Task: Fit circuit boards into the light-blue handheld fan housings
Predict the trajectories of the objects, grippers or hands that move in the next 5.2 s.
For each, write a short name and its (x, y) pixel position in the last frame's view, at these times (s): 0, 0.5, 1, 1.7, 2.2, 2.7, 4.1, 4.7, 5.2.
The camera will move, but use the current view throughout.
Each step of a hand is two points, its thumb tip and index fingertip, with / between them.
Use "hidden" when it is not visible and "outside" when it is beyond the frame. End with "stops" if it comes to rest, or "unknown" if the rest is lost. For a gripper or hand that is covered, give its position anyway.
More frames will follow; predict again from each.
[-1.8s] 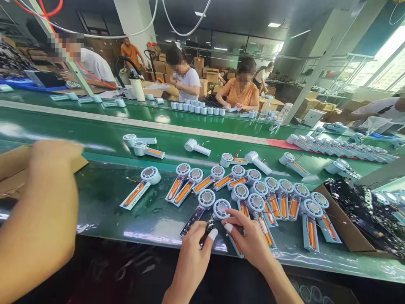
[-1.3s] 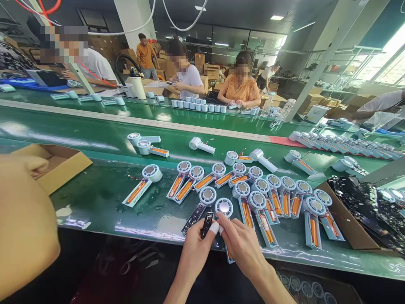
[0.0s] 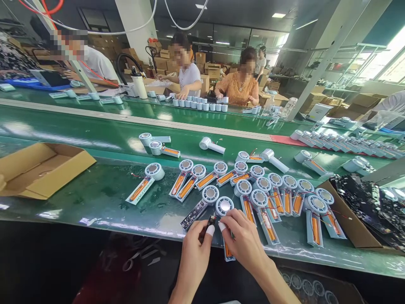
black circuit board: (209, 225) (212, 224) (212, 225) (212, 224) (211, 225) (211, 229) (207, 233) (206, 233) (208, 229)
left hand: (211, 228)/(216, 222) (209, 232)/(217, 224) (210, 228)/(220, 226) (209, 228)/(215, 223) (207, 232)/(213, 226) (212, 232)/(219, 227) (212, 233)/(220, 226) (209, 234)/(214, 218) (204, 240)/(219, 224)
right hand: (225, 223)/(219, 225) (223, 222)/(219, 228) (224, 222)/(217, 222) (245, 222)/(229, 216) (228, 226)/(225, 228) (223, 228)/(215, 231) (221, 226)/(214, 228) (227, 238)/(217, 240) (224, 222)/(217, 224)

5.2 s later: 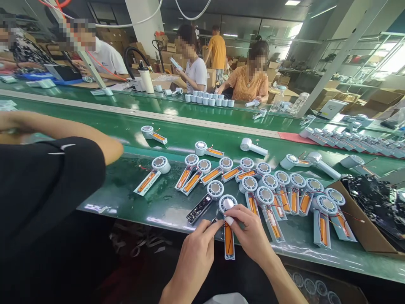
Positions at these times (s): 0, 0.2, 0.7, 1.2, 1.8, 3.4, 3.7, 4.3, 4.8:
light-blue fan housing with orange battery: (228, 221) (228, 221) (227, 220) (228, 220) (227, 221) (225, 213) (224, 213) (221, 213) (222, 219)
black circuit board: (213, 223) (210, 225) (212, 223) (210, 226) (207, 224) (248, 235) (239, 236) (232, 223) (226, 228)
left hand: (208, 233)/(224, 219) (209, 228)/(215, 216) (209, 228)/(218, 218) (211, 227)/(220, 219) (214, 221)/(220, 215) (224, 220)/(219, 208) (225, 218)/(223, 207) (220, 218)/(223, 212) (214, 215)/(225, 213)
right hand: (228, 216)/(221, 218) (226, 218)/(220, 221) (225, 217)/(218, 220) (225, 217)/(217, 221) (224, 216)/(215, 216) (235, 224)/(231, 220) (236, 218)/(232, 216) (239, 225)/(233, 228) (224, 225)/(234, 249)

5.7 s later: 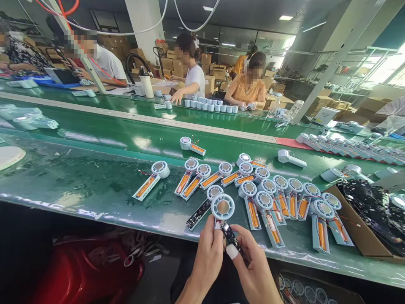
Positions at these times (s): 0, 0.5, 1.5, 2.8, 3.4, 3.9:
light-blue fan housing with orange battery: (221, 220) (224, 217) (233, 220) (235, 212) stops
black circuit board: (232, 240) (231, 232) (235, 238) (239, 226) stops
left hand: (218, 225)/(222, 217) (225, 224)/(221, 211) (230, 224)/(229, 214) (202, 224)/(206, 213) (203, 225)/(207, 214) (203, 226)/(209, 210)
right hand: (232, 245)/(231, 227) (235, 242)/(231, 218) (233, 252)/(232, 221) (240, 242)/(237, 222) (240, 242)/(240, 221) (239, 242)/(239, 218)

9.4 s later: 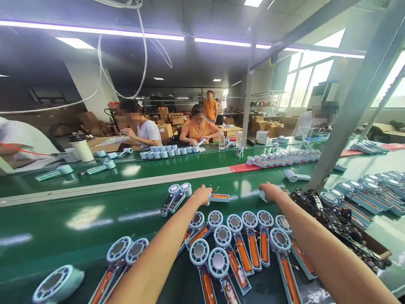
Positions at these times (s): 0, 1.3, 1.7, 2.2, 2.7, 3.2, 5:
light-blue fan housing with orange battery: (266, 194) outside stops
black circuit board: hidden hidden hidden hidden (266, 255) outside outside
right hand: (253, 188)/(254, 183) outside (310, 267)/(303, 256) (331, 233)/(340, 237) (277, 265)/(274, 254) outside outside

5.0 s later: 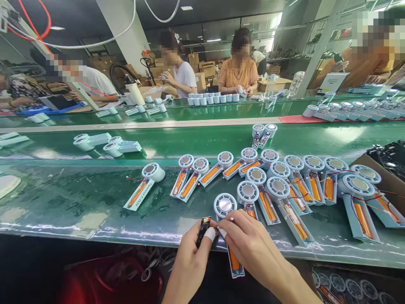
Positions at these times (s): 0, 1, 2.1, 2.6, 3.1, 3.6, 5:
light-blue fan housing with orange battery: (229, 226) (227, 227) (227, 227) (226, 228) (226, 227) (222, 228) (217, 228)
left hand: (214, 227)/(215, 225) (205, 239)/(218, 240) (209, 230)/(210, 227) (204, 232)/(211, 241) (200, 242)/(210, 247) (201, 234)/(205, 249) (196, 238)/(197, 221)
right hand: (228, 228)/(216, 227) (226, 225)/(219, 233) (227, 229)/(215, 231) (224, 226)/(221, 235) (227, 228)/(222, 237) (221, 224)/(212, 226) (217, 225)/(208, 227)

